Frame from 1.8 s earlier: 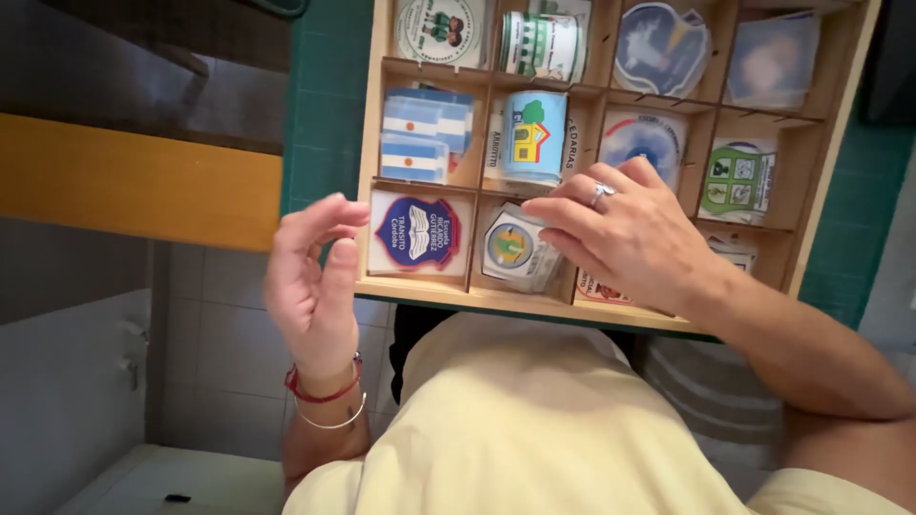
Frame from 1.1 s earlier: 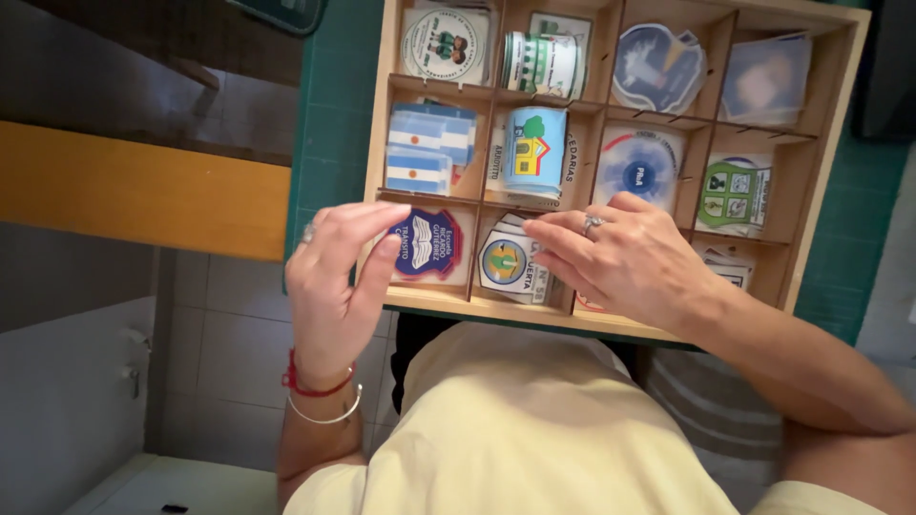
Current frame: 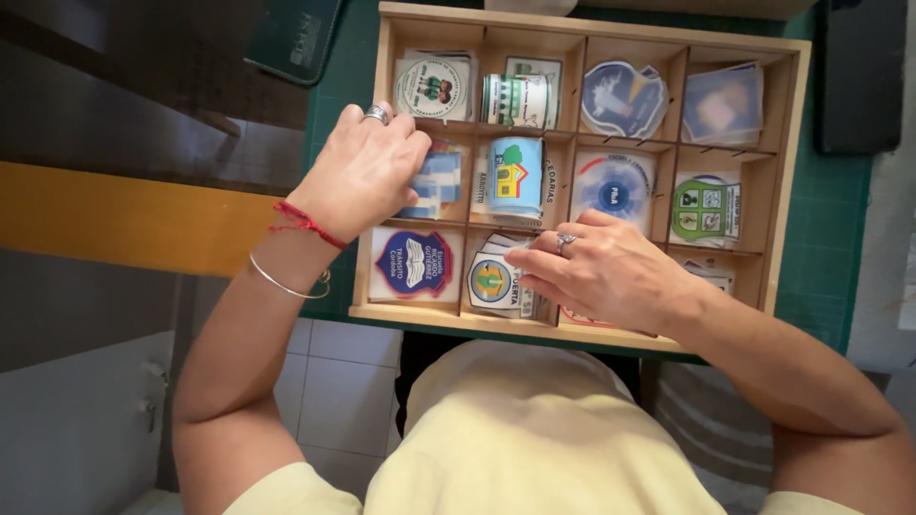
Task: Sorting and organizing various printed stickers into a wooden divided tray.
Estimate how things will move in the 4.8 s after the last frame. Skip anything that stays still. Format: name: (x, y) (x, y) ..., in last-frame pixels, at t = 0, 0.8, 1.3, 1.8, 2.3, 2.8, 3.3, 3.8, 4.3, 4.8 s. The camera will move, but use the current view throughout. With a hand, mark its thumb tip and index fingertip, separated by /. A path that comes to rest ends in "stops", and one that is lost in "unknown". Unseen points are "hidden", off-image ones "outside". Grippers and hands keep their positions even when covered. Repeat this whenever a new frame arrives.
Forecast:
stack of blue and white flag stickers: (434, 179) (433, 184) (433, 184) (425, 167) (383, 94) (377, 176) (341, 200) (335, 211) (364, 217) (329, 188)
rainbow checkered sticker: hidden hidden hidden hidden hidden (427, 155) (429, 135) (428, 171) (426, 187) (423, 203)
orange-red shield sticker: hidden hidden hidden hidden hidden hidden hidden (369, 175) (411, 163) (430, 169)
left hand: (407, 197)/(410, 158) (412, 201)/(415, 155) (411, 203)/(415, 161) (408, 185)/(414, 150) (396, 121)/(399, 85) (383, 188)/(380, 169) (351, 206)/(334, 185) (337, 226)/(331, 193) (370, 227)/(358, 200) (333, 201)/(324, 174)
right hand: (519, 280)/(521, 264) (517, 279)/(525, 266) (517, 278)/(525, 267) (518, 278)/(528, 265) (526, 269)/(511, 243) (436, 150)/(426, 141) (462, 129)/(449, 130) (459, 166)/(457, 161) (431, 183)/(427, 184) (453, 149)/(442, 135)

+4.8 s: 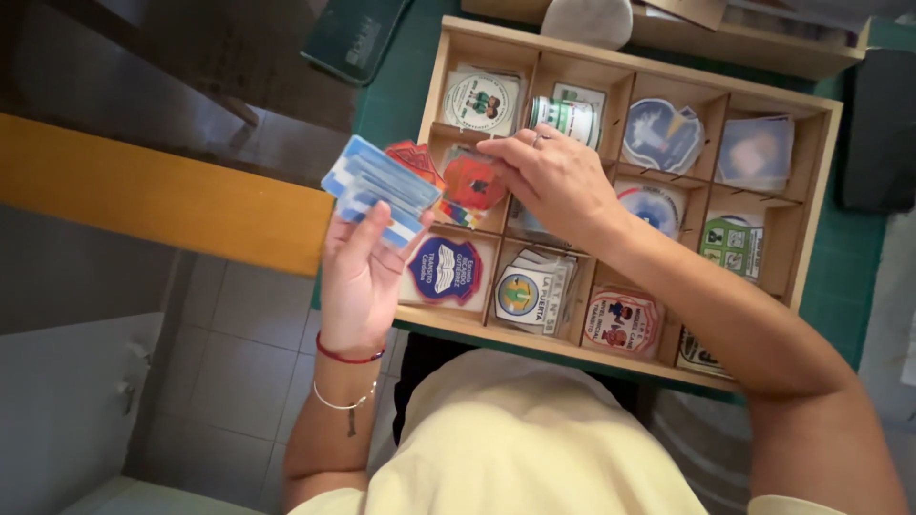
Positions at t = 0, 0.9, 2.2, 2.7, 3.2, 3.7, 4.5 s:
stack of blue and white flag stickers: (381, 189) (388, 180) (408, 187) (390, 181) (395, 181) (410, 185) (396, 181)
orange-red shield sticker: (412, 162) (480, 140) (479, 196) hidden hidden hidden hidden
orange-red shield sticker: hidden (416, 152) (458, 158) (474, 173) (473, 190) hidden hidden
orange-red shield sticker: hidden hidden hidden (424, 160) (431, 162) (457, 166) (472, 174)
left hand: (383, 202)/(375, 175) (390, 191)/(378, 165) (413, 198)/(400, 166) (393, 195)/(378, 165) (396, 197)/(381, 165) (414, 197)/(399, 164) (399, 196)/(382, 162)
right hand: (498, 166)/(489, 151) (490, 122)/(481, 128) (479, 146)/(473, 172) (478, 153)/(466, 139) (476, 171)/(467, 171) (477, 163)/(467, 172) (481, 151)/(468, 134)

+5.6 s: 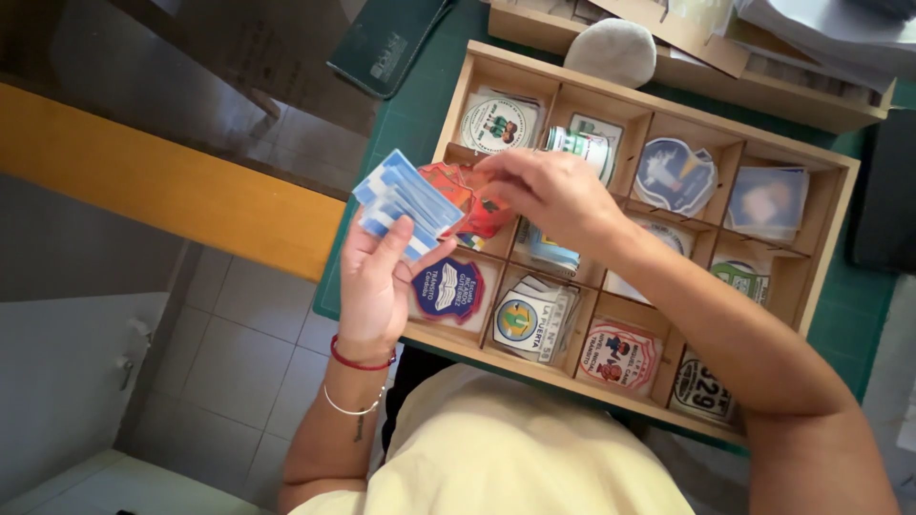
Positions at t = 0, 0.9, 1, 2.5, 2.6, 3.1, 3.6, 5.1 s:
orange-red shield sticker: (445, 183) (479, 160) (483, 151) (482, 215) (482, 215) (482, 215) hidden hidden
orange-red shield sticker: hidden hidden hidden (446, 185) (448, 185) (483, 184) (482, 213) hidden
right hand: (486, 186)/(479, 175) (495, 167)/(490, 176) (499, 159)/(501, 167) (500, 180)/(490, 172) (504, 180)/(488, 180) (512, 180)/(511, 185) (490, 179)/(474, 176) (488, 191)/(473, 198)

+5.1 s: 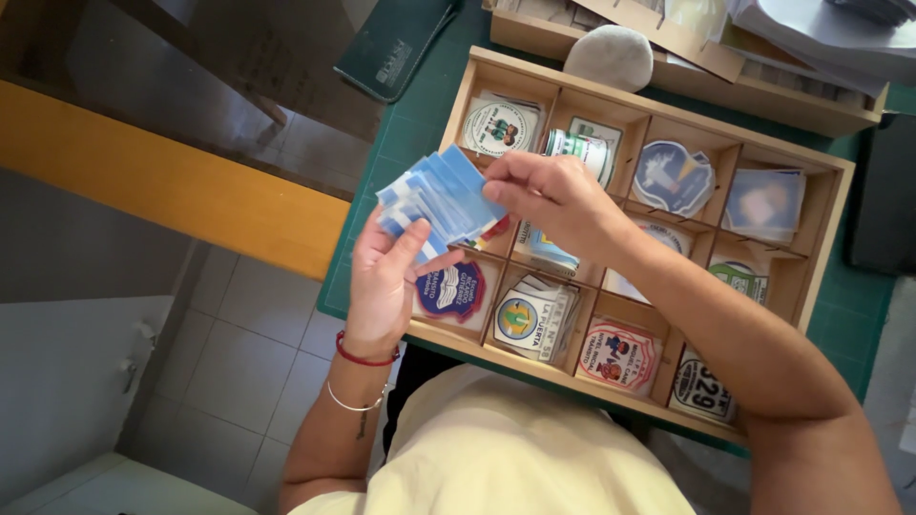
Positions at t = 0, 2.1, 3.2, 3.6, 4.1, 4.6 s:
Argentine flag sticker: (465, 187) (481, 203) stops
blue mate cup with metal straw: hidden outside (773, 399) (718, 423) (705, 437) (701, 439)
left hand: (426, 221)/(417, 184) (414, 222)/(408, 186) stops
right hand: (492, 190)/(476, 197) outside (689, 431)/(796, 345) (637, 453)/(769, 364) (668, 421)/(749, 376) (649, 429)/(752, 390)

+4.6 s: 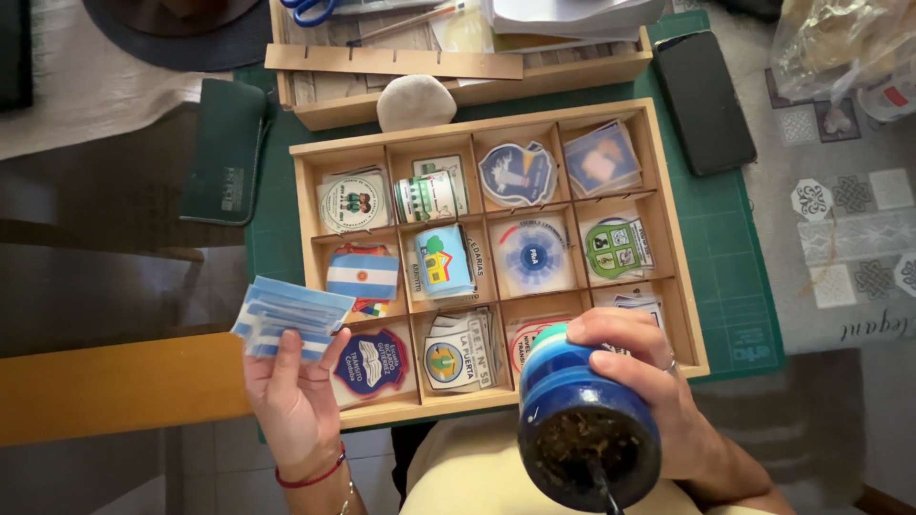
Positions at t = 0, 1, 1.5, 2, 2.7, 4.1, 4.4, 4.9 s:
stack of blue and white flag stickers: (292, 316) (292, 314) (296, 314) (299, 313) (305, 310) (290, 314) (305, 312) (311, 315)
Argentine flag sticker: hidden hidden hidden hidden (325, 285) (354, 280) (353, 288) hidden
blue mate cup with metal straw: (585, 422) (880, 175) hidden hidden hidden hidden hidden hidden
left hand: (286, 335)/(271, 302) (288, 332)/(275, 303) (288, 332)/(278, 301) (290, 333)/(280, 298) (302, 324)/(282, 293) (285, 330)/(272, 306) (299, 328)/(289, 301) (315, 328)/(302, 299)
right hand: (557, 426)/(598, 360) (868, 184)/(901, 183) unknown

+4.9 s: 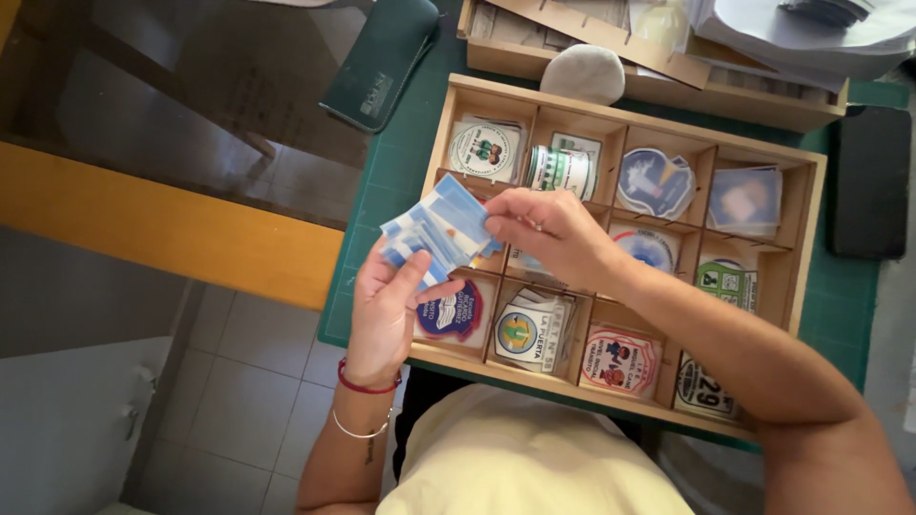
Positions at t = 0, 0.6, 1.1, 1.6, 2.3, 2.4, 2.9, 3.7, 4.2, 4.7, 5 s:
stack of blue and white flag stickers: (424, 239) (424, 236) (422, 234) (405, 232) (422, 245) (419, 243) (401, 234) (414, 244) (405, 242) (406, 243) (416, 250)
Argentine flag sticker: hidden hidden hidden hidden (460, 222) (462, 215) (475, 193) (469, 221) (465, 239) hidden hidden
Argentine flag sticker: hidden hidden hidden hidden hidden hidden hidden (450, 225) (475, 214) (460, 225) (455, 220)
left hand: (426, 252)/(419, 220) (422, 249)/(415, 217) (419, 247)/(414, 217) (398, 245)/(390, 219) (423, 252)/(414, 220) (421, 252)/(413, 221) (398, 243)/(390, 217) (417, 249)/(410, 217) (407, 245)/(404, 215) (414, 249)/(407, 218) (432, 258)/(421, 233)
right hand: (485, 227)/(478, 229) (493, 211)/(484, 213) (498, 209)/(489, 205) (486, 222)/(489, 225) (481, 229)/(477, 223) (490, 220)/(482, 217) (504, 193)/(490, 176) (475, 240)/(472, 225) (494, 207)/(483, 196) (484, 233)/(493, 234) (473, 249)/(471, 238)

